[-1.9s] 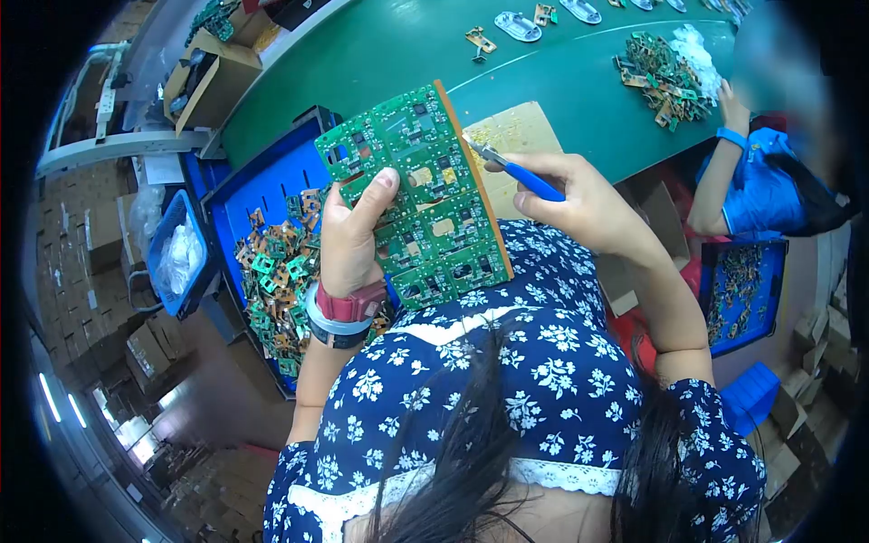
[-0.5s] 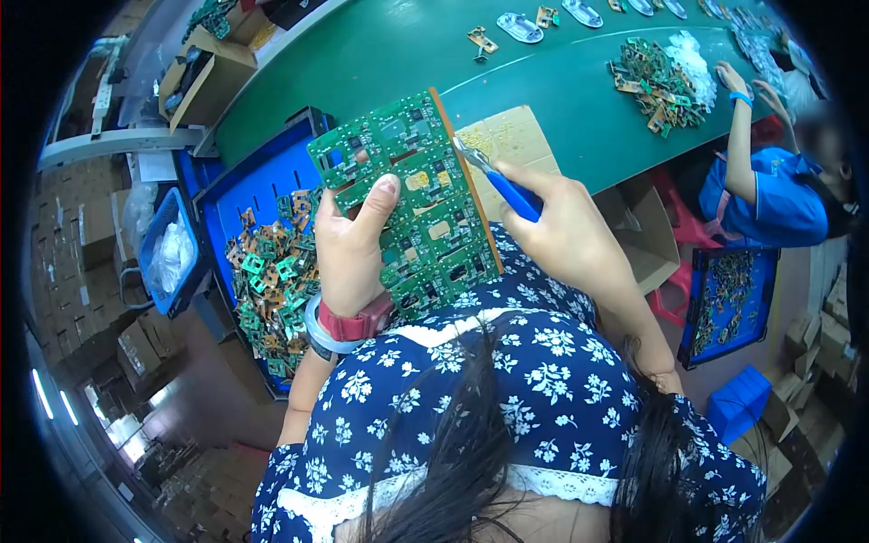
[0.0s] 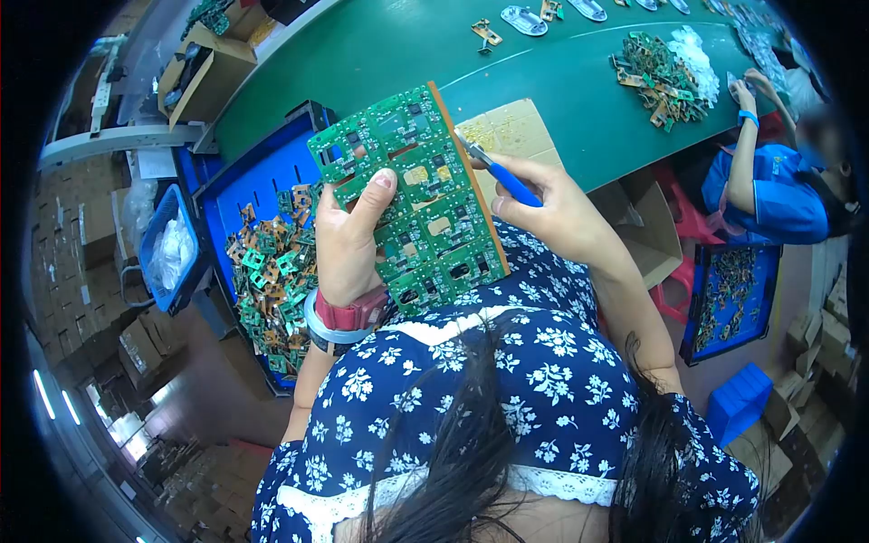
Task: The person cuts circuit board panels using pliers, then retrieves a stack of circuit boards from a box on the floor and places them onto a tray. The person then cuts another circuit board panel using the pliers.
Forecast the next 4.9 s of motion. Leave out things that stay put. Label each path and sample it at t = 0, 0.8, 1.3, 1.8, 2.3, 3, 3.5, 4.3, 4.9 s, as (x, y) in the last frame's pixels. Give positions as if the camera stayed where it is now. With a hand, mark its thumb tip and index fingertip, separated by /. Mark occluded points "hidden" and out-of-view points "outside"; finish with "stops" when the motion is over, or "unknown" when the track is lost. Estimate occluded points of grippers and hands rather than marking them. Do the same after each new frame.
green circuit board panel: (413, 198) (416, 192) (417, 191) (394, 188) (380, 179) (411, 209) (382, 238) (371, 240) (361, 266)
blue-handled cutting pliers: (498, 172) (497, 178) (634, 227) (525, 237) (590, 217) (434, 90) (328, 171) (372, 152) (329, 208)
narrow brown edge strip: (490, 224) (491, 220) (494, 218) (481, 208) (565, 179) hidden hidden hidden hidden
left hand: (388, 170)/(372, 147) (392, 172)/(372, 147) (381, 149)/(381, 132) (354, 152)/(353, 131) (349, 145)/(335, 131) (382, 158)/(385, 140) (334, 192)/(334, 184) (332, 224)/(339, 205) (331, 244)/(320, 229)
right hand: (492, 203)/(476, 165) (515, 205)/(509, 157) (626, 246)/(633, 211) (521, 270)/(514, 223) (591, 242)/(590, 206) (410, 140)/(416, 111) (330, 188)/(323, 162) (353, 198)/(350, 180) (325, 234)/(324, 207)

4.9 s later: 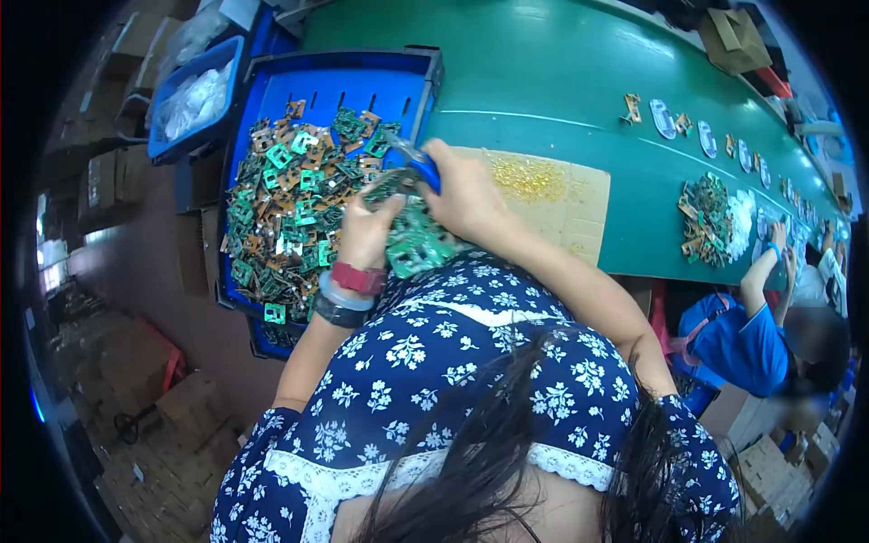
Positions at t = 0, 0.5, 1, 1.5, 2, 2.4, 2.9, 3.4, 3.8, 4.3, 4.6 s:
green circuit board panel: (418, 233) (377, 220) (431, 229) (430, 233) (316, 198) (355, 171) hidden hidden hidden hidden hidden
blue-handled cutting pliers: (417, 162) (401, 164) (475, 183) (455, 196) (363, 134) (377, 138) (566, 203) (628, 216) (619, 213) stops
left hand: (399, 196)/(392, 174) (340, 197)/(319, 182) (419, 222)/(410, 194) (422, 224)/(415, 202) (285, 183)/(265, 164) (329, 154)/(318, 135) (342, 170)/(326, 154) (459, 227)/(477, 210) (474, 246)/(493, 232) (618, 353)/(633, 360) (664, 390)/(690, 411)
right hand: (408, 185)/(421, 159) (373, 198)/(376, 193) (447, 214)/(449, 207) (441, 216)/(453, 198) (338, 166)/(358, 146) (354, 169)/(376, 138) (551, 213)/(563, 203) (625, 213)/(640, 221) (607, 352)/(606, 351) (564, 329)/(565, 330) (548, 354)/(560, 346)

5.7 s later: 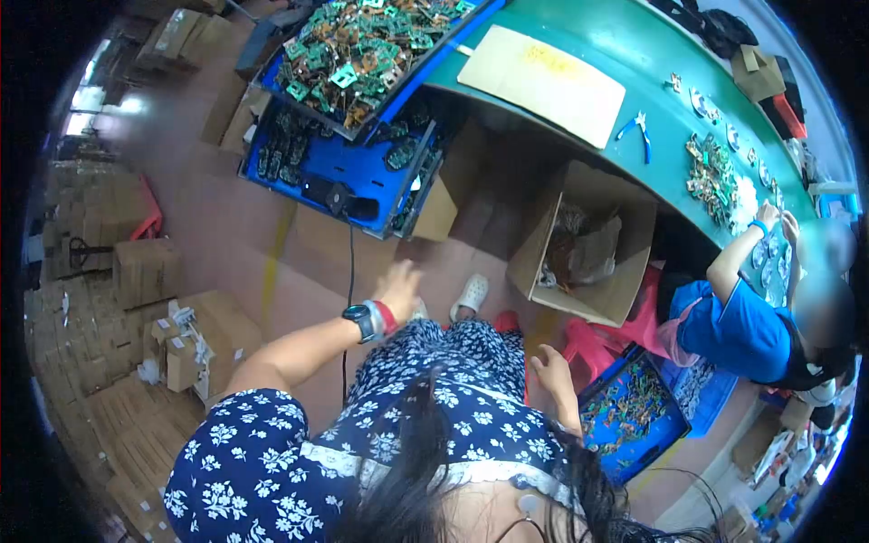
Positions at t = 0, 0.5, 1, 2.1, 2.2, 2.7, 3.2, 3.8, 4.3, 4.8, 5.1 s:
large cardboard box of circuit panels: hidden hidden (233, 111) (233, 111) (233, 111) (233, 111) (233, 111) (232, 126) (230, 132) (228, 132) (231, 148)
stack of circuit board panels: hidden hidden hidden (225, 132) (225, 132) (225, 132) (225, 132) (227, 143) (228, 154) (225, 155) (224, 168)
left hand: (414, 299)/(419, 266) (331, 276)/(317, 275) (258, 117)/(266, 108) (158, 289)/(168, 281) (163, 288)/(171, 284) (177, 183)/(178, 171) (213, 151)/(217, 143) (228, 161)/(229, 164) (233, 167)/(234, 171) (227, 164)/(228, 167) (217, 190)/(219, 192)
right hand: (533, 359)/(541, 345) (629, 341)/(663, 313) (418, 323)/(437, 292) (171, 225)/(171, 208) (171, 215)/(170, 199) (178, 167)/(177, 159) (215, 140)/(217, 137) (232, 150)/(235, 147) (236, 149)/(238, 144) (261, 157)/(261, 156) (270, 156)/(270, 154)

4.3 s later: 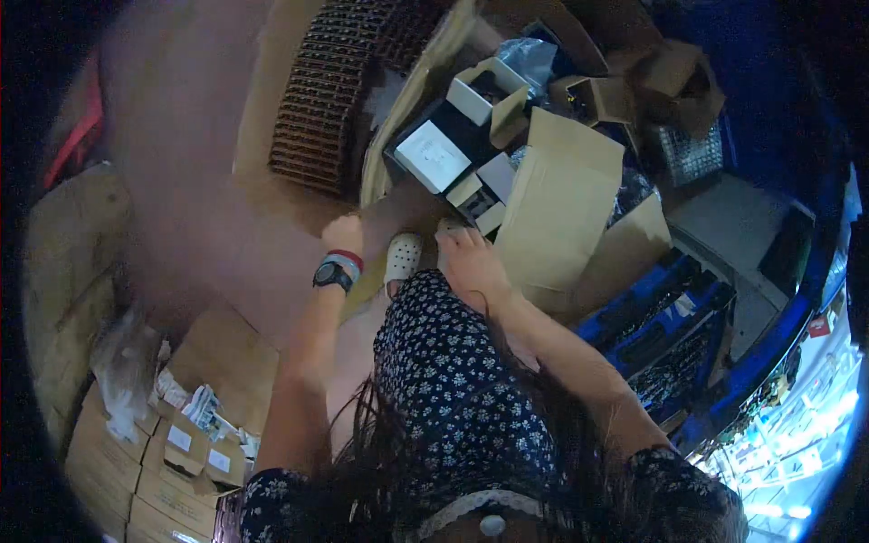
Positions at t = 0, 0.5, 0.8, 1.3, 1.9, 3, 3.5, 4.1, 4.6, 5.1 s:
large cardboard box of circuit panels: (346, 102) (339, 101) (307, 118) (289, 180) (342, 279) (402, 346) stops
stack of circuit board panels: (312, 149) (306, 152) (270, 149) (265, 195) (345, 303) (423, 315) (430, 316) (431, 320) (429, 318) (439, 320)
open carton of small boxes: (509, 170) (513, 166) (519, 163) (528, 167) (547, 210) stops
left hand: (351, 222)/(349, 230) (335, 212)/(333, 215) (261, 220)/(262, 220) (278, 269)/(279, 269) (422, 339)/(422, 343) (392, 332)/(402, 324) (391, 327)/(399, 328) (376, 325)/(394, 321) (384, 318)/(396, 318) (403, 321)/(383, 318)
right hand: (445, 266)/(442, 238) (445, 238)/(429, 216) (455, 230)/(440, 209) (455, 215)/(437, 195) (448, 271)/(449, 261) (432, 283)/(444, 282) (434, 285)/(446, 277) (426, 288)/(438, 274) (432, 293)/(443, 280) unknown

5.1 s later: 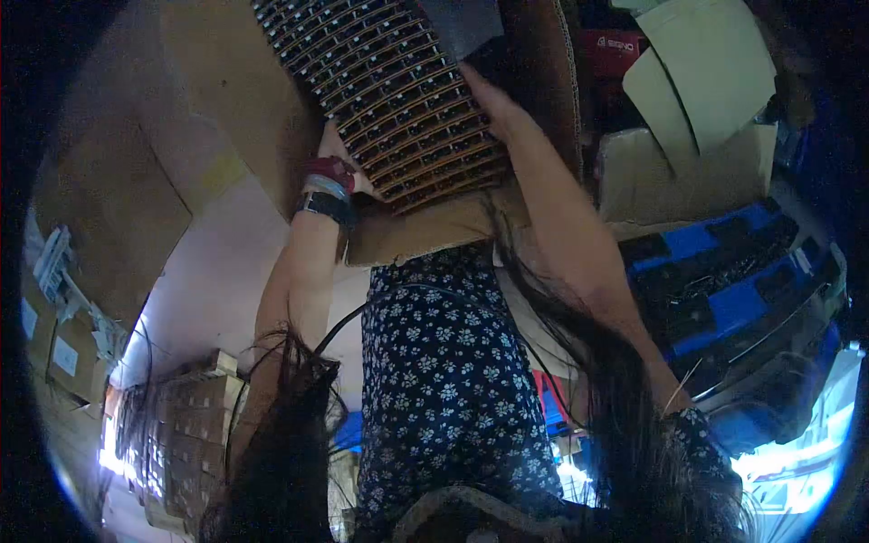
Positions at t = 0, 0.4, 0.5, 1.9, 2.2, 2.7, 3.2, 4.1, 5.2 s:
stack of circuit board panels: (421, 149) (417, 158) (420, 160) (301, 235) (260, 317) hidden hidden outside (728, 491)
left hand: (367, 123)/(330, 122) (351, 155)/(325, 121) (332, 136)/(332, 146) (97, 310)/(167, 218) unknown

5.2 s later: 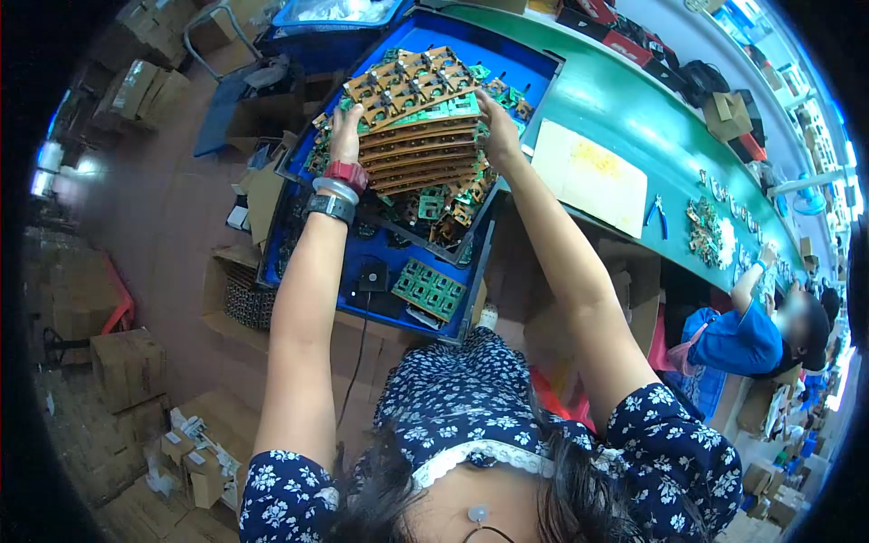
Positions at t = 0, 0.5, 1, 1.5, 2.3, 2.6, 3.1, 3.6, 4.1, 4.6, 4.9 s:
blue-handled cutting pliers: (656, 212) (656, 212) (656, 212) (656, 212) (656, 212) (656, 212) (651, 214) (661, 210) (672, 205) (696, 140) (682, 137)
green circuit board panel: (429, 289) (429, 289) (429, 289) (431, 295) (604, 272) (725, 166) (736, 114) (714, 67) (708, 55) (709, 81) (757, 121)
red plastic stool: (559, 400) (559, 400) (529, 419) (573, 420) hidden hidden hidden hidden hidden hidden hidden
left hand: (353, 105)/(350, 101) (326, 176)/(317, 167) (422, 302)/(419, 264) (415, 289)/(407, 270) (504, 288)/(490, 274) (607, 159)/(597, 141) (644, 115)/(635, 113) (648, 97)/(642, 102) (634, 67)/(639, 82) (652, 64)/(663, 90) (657, 68)/(667, 84)
right hand: (485, 93)/(476, 96) (498, 136)/(507, 121) (509, 374)/(515, 357) (552, 382)/(556, 365) (626, 319)/(623, 302) (636, 270)/(640, 255) (646, 212)/(667, 216) (645, 218)/(655, 223) (674, 192)/(666, 201) (686, 124)/(682, 128) (683, 129)/(681, 138)

